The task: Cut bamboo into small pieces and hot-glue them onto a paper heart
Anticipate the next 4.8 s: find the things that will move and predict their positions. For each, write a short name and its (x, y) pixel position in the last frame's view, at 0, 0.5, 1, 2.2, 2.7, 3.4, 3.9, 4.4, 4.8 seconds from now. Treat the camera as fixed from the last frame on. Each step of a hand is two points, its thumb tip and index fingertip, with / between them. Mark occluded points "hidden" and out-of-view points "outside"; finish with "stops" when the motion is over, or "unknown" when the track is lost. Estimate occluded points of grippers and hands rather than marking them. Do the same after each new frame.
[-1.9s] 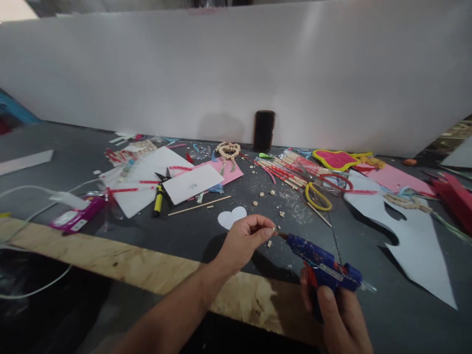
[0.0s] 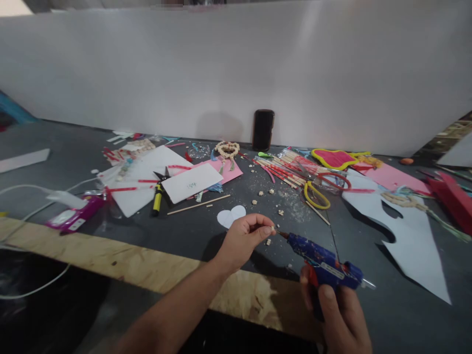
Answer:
blue hot glue gun: (327, 268) (381, 263) hidden (396, 270) stops
small bamboo piece: (274, 230) (273, 230) (273, 230) (261, 237) (273, 251) (294, 270) (297, 278) (301, 286) (301, 288)
small cluster of bamboo pieces: (268, 242) (268, 242) (268, 242) (269, 242) (285, 252) (299, 276) (302, 282) (305, 291) (305, 292)
left hand: (274, 227)/(273, 226) (273, 226)/(271, 225) (272, 227)/(271, 225) (260, 235)/(261, 232) (272, 250)/(273, 248) (290, 269)/(294, 270) (292, 277)/(298, 279) (296, 282)/(299, 287) (296, 284)/(300, 286)
right hand: (323, 281)/(310, 270) (377, 273)/(358, 275) unknown

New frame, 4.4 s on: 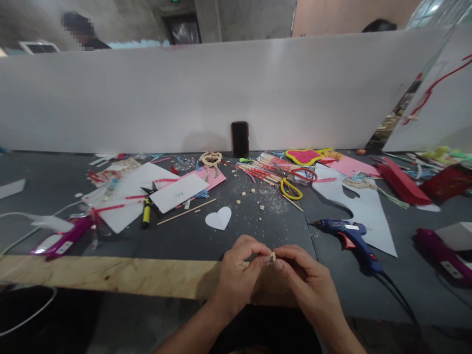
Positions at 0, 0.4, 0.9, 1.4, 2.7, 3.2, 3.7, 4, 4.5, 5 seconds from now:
small bamboo piece: (272, 256) (273, 257) (277, 264) (277, 269) (279, 271) (279, 268) (280, 266) (278, 263) hidden hidden
small cluster of bamboo pieces: (274, 257) (274, 258) (278, 266) (278, 271) (280, 273) (281, 270) (281, 268) (278, 265) (272, 237) (270, 238)
left hand: (268, 253)/(271, 257) (269, 254)/(272, 256) (275, 262)/(278, 263) (278, 265)/(279, 273) (280, 269)/(280, 273) (281, 267)/(281, 273) (282, 263)/(280, 273) (279, 260)/(279, 266) (243, 229)/(248, 222) (258, 213)/(261, 212)
right hand: (277, 261)/(271, 257) (277, 263)/(272, 259) (282, 270)/(276, 262) (282, 275)/(274, 268) (285, 277)/(277, 268) (286, 274)/(277, 267) (286, 272)/(279, 264) (287, 268)/(279, 262) (276, 237)/(271, 238) (318, 250)/(313, 238)

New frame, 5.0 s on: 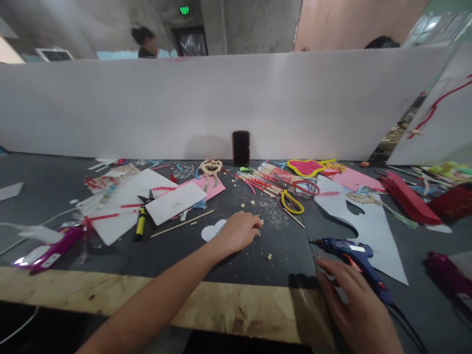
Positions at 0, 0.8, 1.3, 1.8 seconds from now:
blue hot glue gun: (357, 259) (357, 259) (360, 258) (378, 259)
left hand: (256, 229)/(260, 228) (253, 221)/(260, 220) (254, 220)/(259, 217) (258, 224)/(263, 224)
right hand: (321, 277)/(315, 262) (368, 285)/(373, 272) (361, 277)/(368, 273) (382, 281)/(374, 271)

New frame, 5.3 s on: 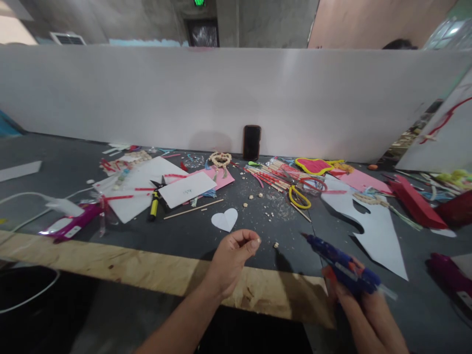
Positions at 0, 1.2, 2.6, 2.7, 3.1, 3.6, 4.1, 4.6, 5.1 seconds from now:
blue hot glue gun: (345, 270) (336, 247) stops
small cluster of bamboo pieces: (277, 245) (274, 248) (279, 282) (280, 282) (281, 287) (282, 290) (283, 290) (284, 293) (282, 295)
small bamboo piece: (259, 240) (257, 254) (277, 280) (278, 280) (280, 284) (281, 289) (282, 289) (284, 292) (282, 294)
left hand: (262, 240)/(259, 241) (258, 254)/(257, 255) (274, 277)/(274, 279) (276, 277)/(276, 281) (279, 285)/(278, 289) (284, 295)/(276, 288) (285, 291)/(275, 284) (284, 291)/(277, 286) (285, 295)/(280, 292)
right hand: (339, 287)/(336, 261) (277, 251)/(273, 250) (287, 287)/(281, 283) (287, 288)/(281, 286) (287, 289)/(284, 289) (286, 296)/(282, 292) (290, 299)/(290, 288) (287, 299)/(285, 288) (288, 298)/(283, 290)

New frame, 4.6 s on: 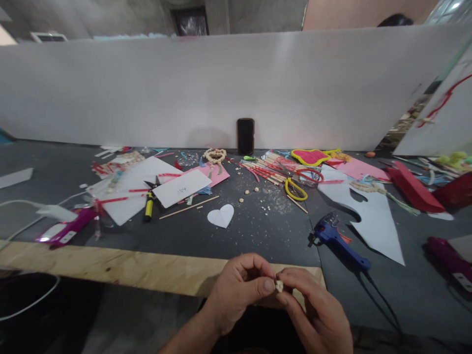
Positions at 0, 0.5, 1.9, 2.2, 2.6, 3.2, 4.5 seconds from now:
small cluster of bamboo pieces: (280, 286) (277, 287) (277, 284) (275, 283) (273, 281) (271, 279) (273, 248)
left hand: (278, 284)/(272, 279) (279, 288)/(275, 284) (274, 275)/(276, 280) (277, 281)/(278, 285) (275, 282)/(274, 288) (270, 274)/(275, 281) (259, 211)/(262, 207)
right hand: (282, 292)/(279, 282) (283, 290)/(277, 283) (284, 286)/(276, 281) (280, 285)/(274, 279) (280, 286)/(275, 277) (279, 282)/(273, 281) (277, 249)/(275, 236)

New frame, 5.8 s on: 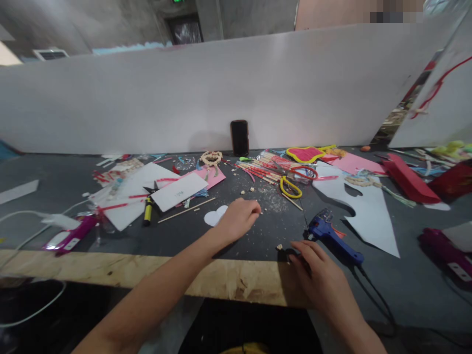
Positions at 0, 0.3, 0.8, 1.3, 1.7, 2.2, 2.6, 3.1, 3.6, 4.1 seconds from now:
small cluster of bamboo pieces: (280, 247) (274, 245) (250, 252) (228, 256) (219, 266) (226, 265) (199, 263) (219, 247) (233, 236) hidden
small bamboo piece: (261, 212) (259, 232) hidden hidden hidden (256, 260) hidden hidden hidden hidden
left hand: (256, 213)/(259, 216) (247, 234)/(261, 233) (261, 249)/(265, 248) (250, 253)/(250, 251) (247, 259)/(252, 261) (254, 261)/(257, 261) (232, 243)/(239, 237) (238, 241)/(242, 238) (239, 244)/(243, 235) (253, 246)/(259, 252)
right hand: (296, 253)/(289, 244) (281, 245)/(277, 247) (267, 247)/(263, 259) (261, 259)/(257, 251) (253, 260)/(252, 261) (259, 257)/(256, 262) (286, 245)/(288, 268) (262, 232)/(258, 229) (260, 231)/(257, 235) (258, 249)/(252, 253)

